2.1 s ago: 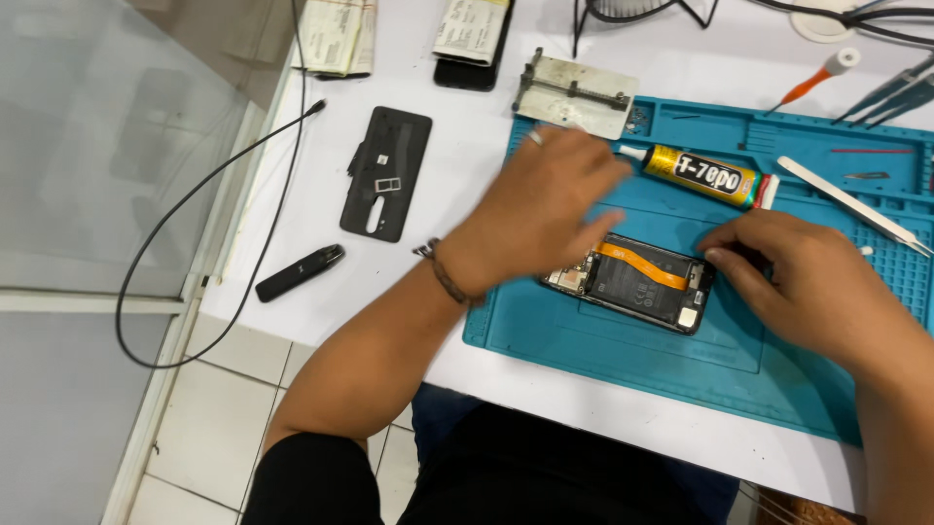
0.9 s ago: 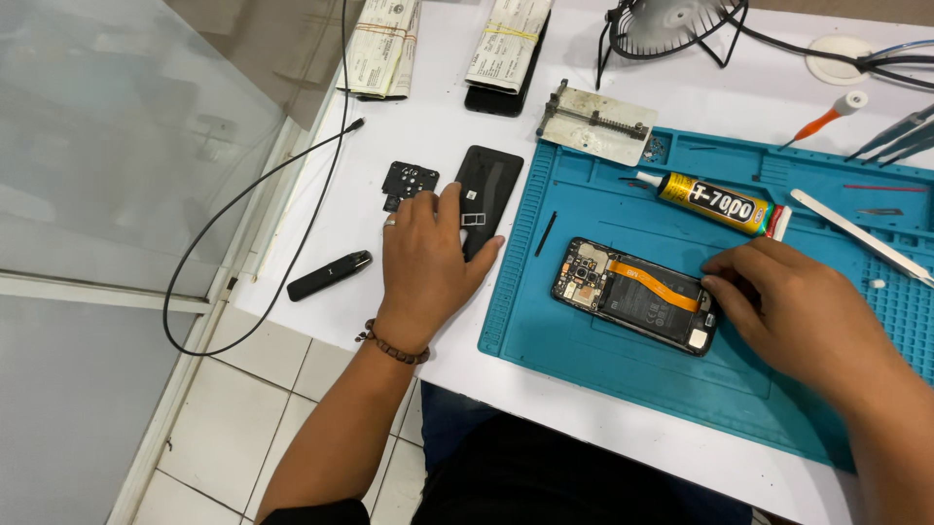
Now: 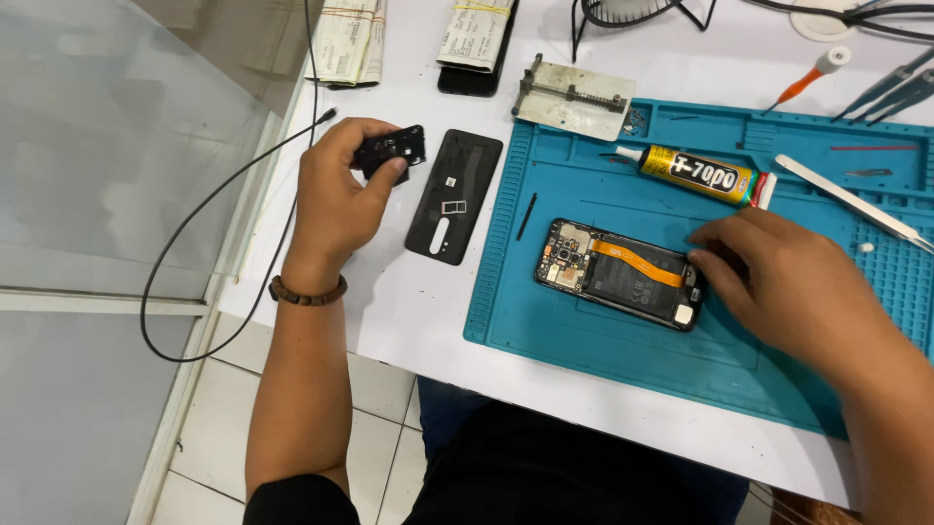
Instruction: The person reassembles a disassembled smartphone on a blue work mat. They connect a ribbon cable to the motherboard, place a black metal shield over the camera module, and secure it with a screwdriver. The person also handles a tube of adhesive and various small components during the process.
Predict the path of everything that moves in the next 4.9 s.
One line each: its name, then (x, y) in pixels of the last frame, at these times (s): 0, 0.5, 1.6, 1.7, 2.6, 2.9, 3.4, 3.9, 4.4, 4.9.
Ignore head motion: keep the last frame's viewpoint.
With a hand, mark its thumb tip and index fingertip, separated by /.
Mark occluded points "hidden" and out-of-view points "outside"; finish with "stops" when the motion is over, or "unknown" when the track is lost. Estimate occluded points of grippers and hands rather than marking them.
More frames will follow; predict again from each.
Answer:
opened smartphone: (619, 274) (619, 274) (661, 254) (669, 248) (706, 241) (710, 242) (710, 244) (707, 247) stops
black camera shield: (391, 152) (719, 291) (780, 212) (777, 207) (757, 195) (752, 197) (758, 194) (755, 196) (756, 199) (760, 203)
left hand: (398, 161)/(396, 138) (669, 273)/(705, 288) (616, 250)/(646, 147) (626, 239)/(648, 142) (677, 208)/(707, 151) (682, 216)/(712, 152) (681, 217)/(714, 155) (686, 209)/(715, 159) (685, 207)/(714, 168) (685, 194)/(717, 166)
right hand: (700, 261)/(698, 245) (712, 273)/(681, 220) (755, 219)/(768, 178) (753, 217)/(769, 173) (765, 206)/(781, 176) (761, 207)/(775, 174) (757, 205)/(781, 172) (755, 204)/(777, 185) (755, 204)/(768, 190) (750, 210)/(772, 169)

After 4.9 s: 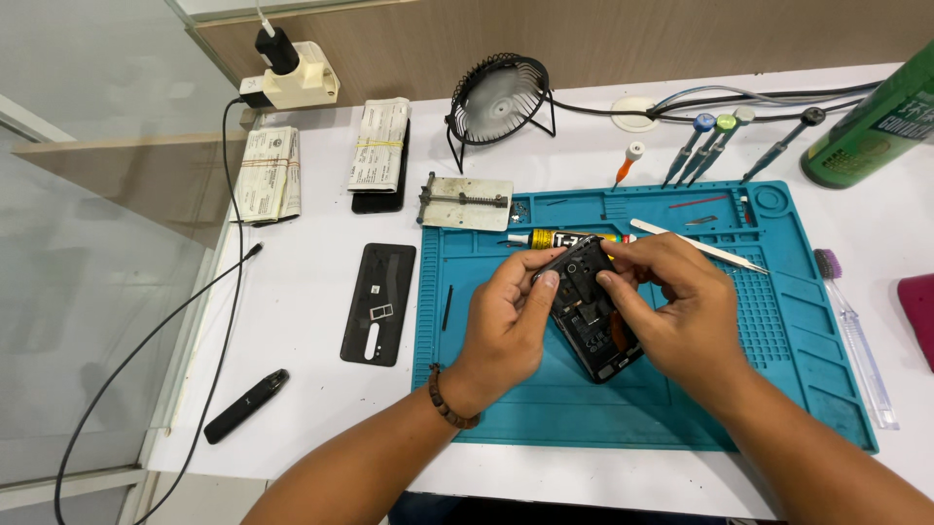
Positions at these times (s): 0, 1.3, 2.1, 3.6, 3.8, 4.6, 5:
left hand: (549, 271)/(567, 245) (542, 280)/(562, 248) (552, 293)/(570, 249) (561, 305)/(570, 249) (557, 304)/(569, 251) (556, 309)/(568, 248) (557, 313)/(565, 263)
right hand: (605, 272)/(607, 240) (602, 277)/(598, 244) (603, 277)/(597, 245) (604, 279)/(603, 274) (604, 283)/(598, 278) (603, 279)/(599, 276) (602, 285)/(602, 283)

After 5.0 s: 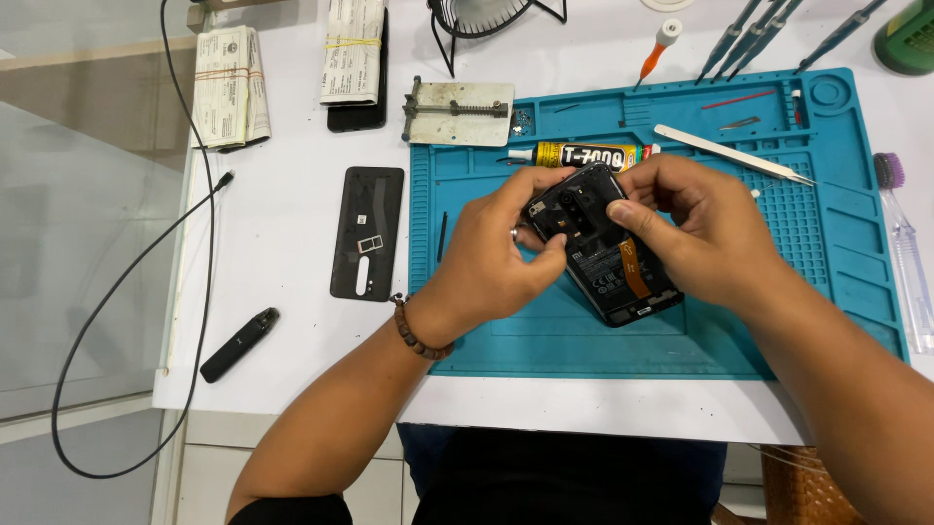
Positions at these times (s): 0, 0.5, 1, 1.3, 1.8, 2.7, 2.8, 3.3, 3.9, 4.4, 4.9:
opened smartphone: (603, 246) (602, 249) (600, 255) (589, 276) (586, 281) (567, 235) (567, 235) (569, 267) (560, 271) (575, 270) (575, 270)
black camera shield: (576, 207) (575, 209) (575, 217) (565, 246) (561, 253) (527, 227) (528, 227) (525, 262) (522, 274) stops
left hand: (563, 242)/(574, 182) (561, 243)/(575, 182) (560, 225)/(578, 192) (562, 218)/(580, 215) (563, 229)/(568, 226) (523, 195)/(532, 194) (525, 197)/(534, 194) (528, 226)/(523, 237) (521, 242)/(522, 221) (524, 249)/(522, 211) (488, 168)/(445, 218)
right hand: (617, 207)/(617, 205) (615, 210)/(610, 203) (609, 216)/(606, 209) (589, 240)/(590, 230) (587, 243)/(576, 236) (603, 235)/(593, 223) (605, 236)/(595, 221) (600, 253)/(583, 242) (588, 326)/(565, 234) (583, 320)/(567, 232) (859, 24)/(824, 88)

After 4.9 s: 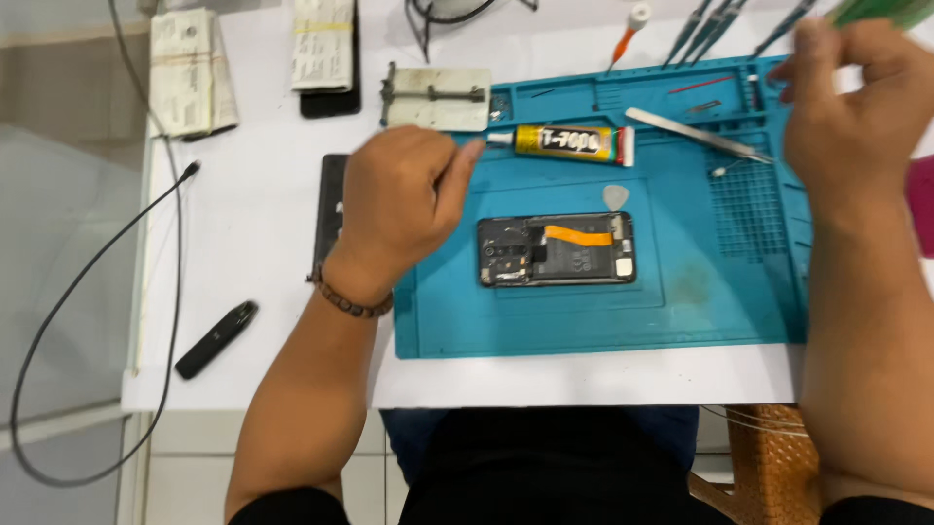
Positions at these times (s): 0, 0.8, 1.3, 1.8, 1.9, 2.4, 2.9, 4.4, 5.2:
T-7000 adhesive tube: (566, 141) (566, 141) (574, 139) (571, 127) (541, 115) (339, 152) (302, 150) (278, 216) (278, 216)
gray screwdriver with black cap: (785, 25) (787, 47) outside (854, 43) (839, 52) (648, 160) (705, 136) (715, 133) (704, 134)
left hand: (476, 146)/(433, 198) (366, 182)/(369, 183) (527, 192)/(543, 140) (555, 146)/(576, 116) (530, 142)/(544, 94) (371, 154)/(347, 117) (335, 150)/(304, 145) (515, 134)/(526, 134) (510, 133)/(505, 138)
right hand: (809, 13)/(779, 74) (782, 38)/(778, 45) (820, 18)/(821, 22) (788, 51)/(795, 39) (772, 60)/(771, 46) (623, 170)/(616, 153) (669, 147)/(664, 138) (667, 151)/(680, 124) (648, 153)/(688, 108)

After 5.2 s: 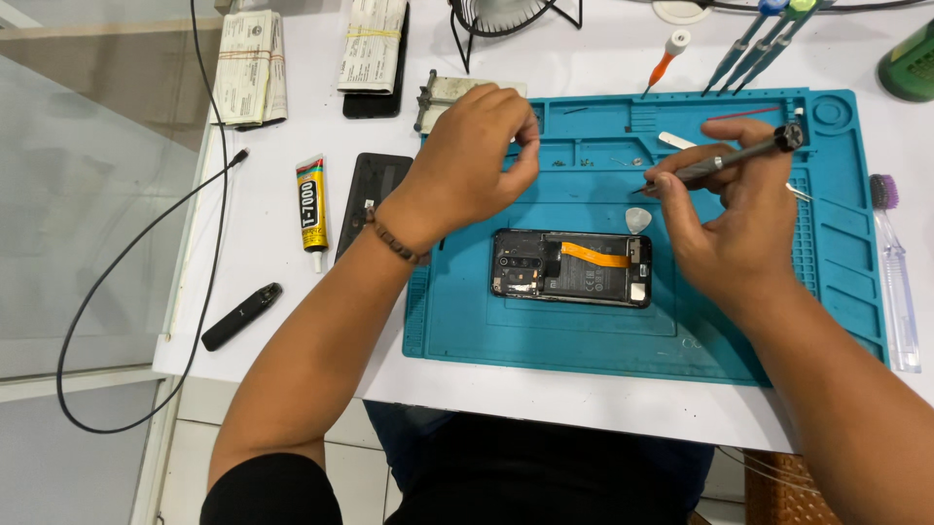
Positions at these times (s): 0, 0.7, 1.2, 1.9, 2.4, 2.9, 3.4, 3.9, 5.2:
gray screwdriver with black cap: (719, 162) (655, 153) (637, 174) (620, 198) (635, 166) (586, 189) (577, 195) (547, 207) (544, 208)
tiny screw: hidden (520, 204) (539, 209) (529, 203) (548, 197) hidden hidden hidden hidden
left hand: (530, 145)/(524, 150) (513, 204)/(506, 176) (530, 207)/(519, 187) (527, 205)/(517, 188) (523, 230)/(519, 214) (528, 276)/(516, 257) (526, 276)/(516, 257) (516, 279)/(525, 249) (514, 279)/(517, 250)
right hand: (665, 176)/(707, 135) (598, 179)/(660, 117) (588, 190)/(678, 125) (566, 210)/(659, 186) (610, 172)/(666, 129) (569, 204)/(591, 148) (559, 210)/(579, 152) (532, 215)/(530, 180) (531, 214)/(539, 191)

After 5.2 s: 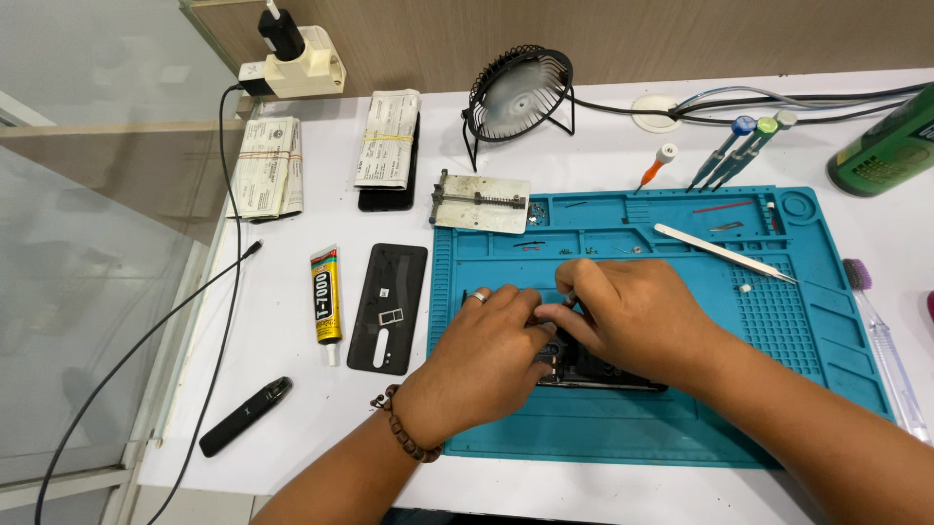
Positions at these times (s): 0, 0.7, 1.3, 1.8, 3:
gray screwdriver with black cap: (571, 299) (568, 295) (565, 300) (659, 264) (766, 261)
left hand: (541, 367)/(542, 338) (537, 365)/(540, 335) (538, 367)/(541, 337) (555, 380)/(556, 316) (625, 406)/(631, 313)
right hand: (557, 304)/(566, 284) (555, 300)/(560, 281) (554, 308)/(557, 280) (621, 276)/(657, 242) (721, 253)/(802, 228)

